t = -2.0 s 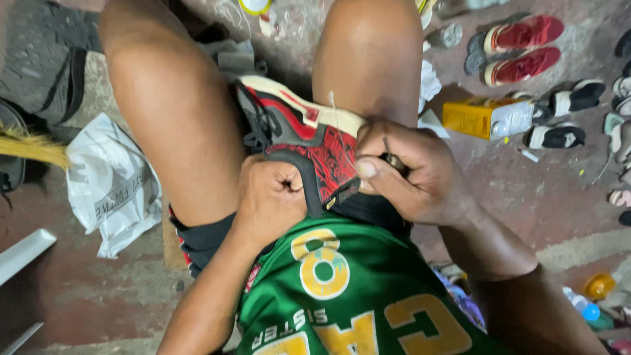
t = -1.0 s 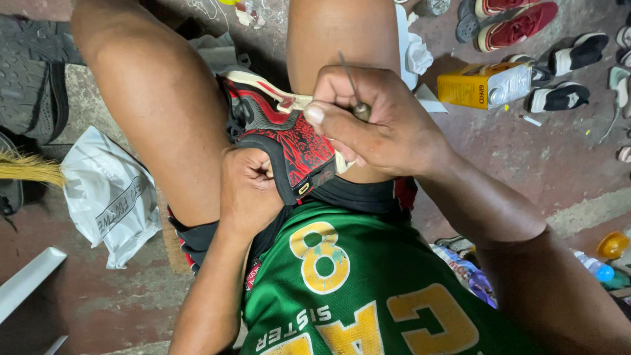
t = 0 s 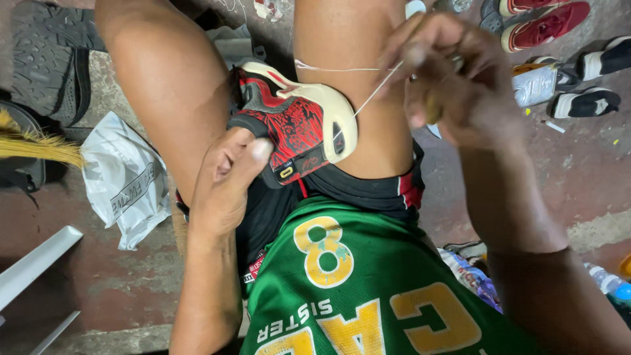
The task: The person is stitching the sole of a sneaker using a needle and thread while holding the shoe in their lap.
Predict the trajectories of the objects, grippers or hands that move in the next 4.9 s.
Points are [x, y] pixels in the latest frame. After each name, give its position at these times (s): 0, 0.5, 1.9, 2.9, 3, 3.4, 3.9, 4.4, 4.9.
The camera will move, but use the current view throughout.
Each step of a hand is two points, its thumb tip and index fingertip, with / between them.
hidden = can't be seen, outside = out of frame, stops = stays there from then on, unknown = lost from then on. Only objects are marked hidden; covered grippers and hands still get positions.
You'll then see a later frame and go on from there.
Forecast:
red, grey and black sneaker: [294, 120] [297, 117] [274, 71] [262, 57] [262, 58] [264, 63] [264, 64] [258, 64] [247, 60]
wooden-handled stitching awl: [439, 84] [437, 99] [374, 101] [398, 116] [393, 130] [377, 131] [372, 130] [364, 123] hidden
white thread: [380, 84] [387, 67] [390, 60] stops
left hand: [258, 146]/[281, 127] [293, 155]/[274, 166] [301, 111]/[305, 107] [302, 124]/[294, 114] [300, 125]/[291, 115] [297, 127]/[292, 117] [298, 128]/[293, 121] [305, 129]/[294, 117] [312, 122]/[297, 127]
right hand: [414, 40]/[410, 56] [430, 82]/[425, 63] [352, 108]/[363, 95] [391, 126]/[383, 87] [389, 137]/[379, 97] [375, 133]/[356, 100] [372, 133]/[353, 101] [380, 135]/[361, 104] [380, 137]/[357, 105]

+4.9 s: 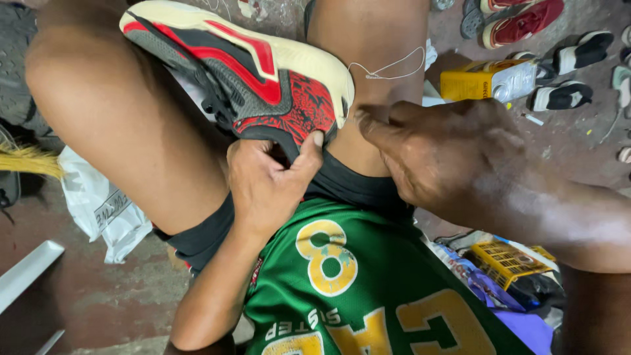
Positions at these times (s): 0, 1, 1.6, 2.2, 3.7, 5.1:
red, grey and black sneaker: [248, 81] [236, 81] [260, 85] [262, 95] [256, 95] [263, 95]
left hand: [318, 141]/[302, 146] [312, 130]/[296, 144] [255, 171]/[263, 168] [312, 154]/[309, 144] [284, 131]/[304, 138] [284, 139]/[282, 140]
right hand: [391, 155]/[366, 124] [368, 137]/[353, 125] [404, 129]/[396, 117] [408, 117]/[396, 99] [383, 144]/[375, 120] [369, 123]/[364, 114]

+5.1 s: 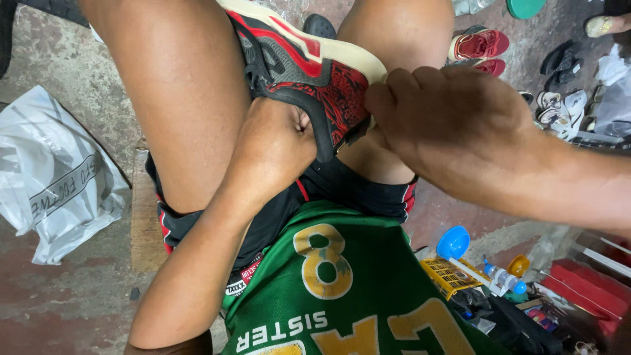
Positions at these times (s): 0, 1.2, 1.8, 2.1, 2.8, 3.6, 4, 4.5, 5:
red, grey and black sneaker: [304, 77] [306, 77] [303, 82] [330, 76] [355, 64] [356, 68] [372, 58] [359, 49] [356, 62]
wooden-handled stitching awl: hidden [514, 60] hidden hidden hidden [375, 106] [375, 121] [394, 131] [447, 47]
white thread: hidden hidden [378, 84] [384, 95] [379, 91] [355, 96] [357, 119] [394, 155] [405, 51]
left hand: [311, 126]/[308, 126] [305, 125]/[305, 125] [265, 130]/[267, 103] [291, 133]/[283, 98] [375, 95]/[377, 74] [353, 92]/[351, 71] [358, 105]/[372, 60] [387, 157]/[408, 42] [393, 150]/[402, 26]
right hand: [405, 117]/[405, 107] [391, 105]/[423, 84] [407, 101]/[421, 83] [396, 117]/[408, 96] [394, 132]/[412, 112] [377, 121]/[379, 95] [386, 131]/[390, 114] [370, 136]/[380, 113] [423, 56]/[435, 24]

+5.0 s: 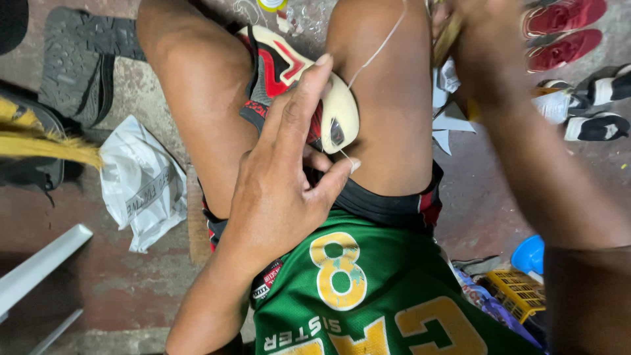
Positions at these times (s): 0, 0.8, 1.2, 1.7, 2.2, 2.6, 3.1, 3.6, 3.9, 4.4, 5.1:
red, grey and black sneaker: [291, 87] [303, 94] [309, 93] [301, 93] [309, 76] [307, 82] [294, 85] [312, 84] [312, 84] [311, 89] [300, 93]
wooden-handled stitching awl: [446, 37] [385, 128] [418, 126] [412, 147] [394, 150] [403, 144] [397, 143] [421, 140] [417, 142] [382, 144] [393, 129]
white thread: [373, 57] [375, 50] [388, 23] [382, 36] [263, 147] [390, 41] [371, 32] [269, 139] [396, 31] [378, 24] [367, 26]
left hand: [355, 161]/[320, 51] [261, 135]/[258, 114] [305, 152]/[299, 124] [315, 154]/[281, 178] [223, 141]/[198, 173] [315, 144]/[305, 123] [308, 146]/[316, 141] [231, 145]/[227, 152] [328, 151]/[331, 140] [333, 139]/[336, 136] [295, 124]/[287, 138]
right hand: [419, 51]/[427, 15] [380, 139]/[363, 92] [358, 162]/[370, 96] [361, 166]/[384, 120] [348, 162]/[366, 120] [356, 159]/[374, 113] [354, 163]/[363, 121] [375, 157]/[393, 115] [373, 161]/[386, 117] [355, 187]/[358, 113] [346, 150]/[355, 106]

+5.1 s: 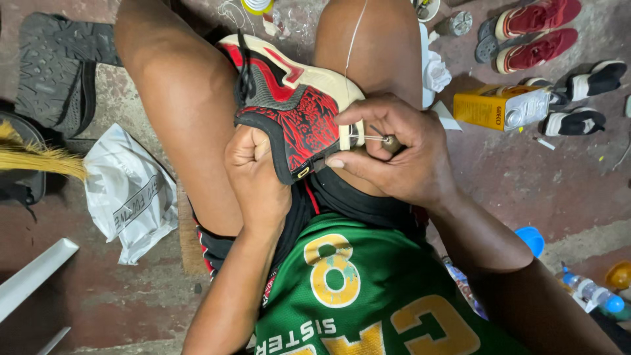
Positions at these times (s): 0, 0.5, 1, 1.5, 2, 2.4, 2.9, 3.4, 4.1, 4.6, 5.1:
red, grey and black sneaker: [291, 106] [289, 112] [288, 114] [289, 120] [290, 115] [288, 115] [286, 122] [285, 116] [280, 110] [279, 89] [279, 88]
wooden-handled stitching awl: [383, 140] [367, 158] [359, 149] [415, 143] [409, 115] [395, 128] [335, 107] [363, 97] [445, 120] [396, 162] [384, 159]
white thread: [353, 41] [359, 51] [361, 46] [352, 52] [363, 102] hidden hidden hidden [385, 115] [414, 96] [414, 96]
left hand: [287, 136]/[279, 151] [310, 164]/[319, 138] [307, 149]/[299, 166] [304, 159]/[307, 149] [295, 156]/[279, 161] [304, 168]/[314, 159] [308, 164]/[306, 177] [296, 159]/[288, 178] [299, 166]/[303, 146] [315, 150]/[317, 138] [314, 151]/[314, 134]
right hand: [337, 160]/[345, 119] [338, 185]/[338, 133] [325, 175]/[333, 119] [390, 148]/[362, 96] [385, 132]/[384, 123] [381, 125]/[382, 146] [294, 115]/[320, 124] [318, 97]/[340, 124] [459, 76]/[437, 90] [397, 169]/[381, 140] [383, 164]/[361, 137]

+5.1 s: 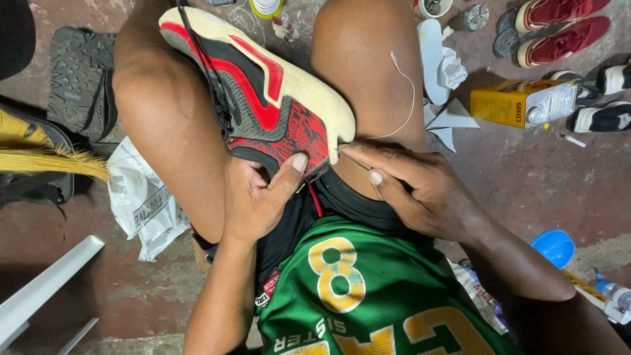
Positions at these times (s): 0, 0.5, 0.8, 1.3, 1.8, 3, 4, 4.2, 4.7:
red, grey and black sneaker: [264, 99] [261, 96] [248, 96] [235, 96] [238, 96] [245, 97] [264, 109] [258, 113] [264, 113]
wooden-handled stitching awl: [373, 171] [367, 164] [360, 156] [343, 147] hidden hidden hidden hidden hidden
white thread: [410, 104] [410, 104] [410, 104] [410, 104] [410, 104] [268, 182] [251, 174] [251, 174] [174, 172]
left hand: [301, 161]/[301, 144] [307, 161]/[305, 152] [316, 161]/[311, 152] [314, 163]/[308, 159] [308, 157]/[309, 156] [219, 207]/[236, 206] [207, 128]/[183, 126] [210, 140]/[179, 150] [298, 180]/[291, 173]
right hand: [371, 175]/[350, 148] [378, 174]/[353, 146] [395, 176]/[362, 143] [399, 193]/[364, 144] [388, 180]/[347, 146] [361, 170]/[361, 153] [400, 170]/[388, 153] [393, 173]/[379, 152] [381, 165]/[376, 141]

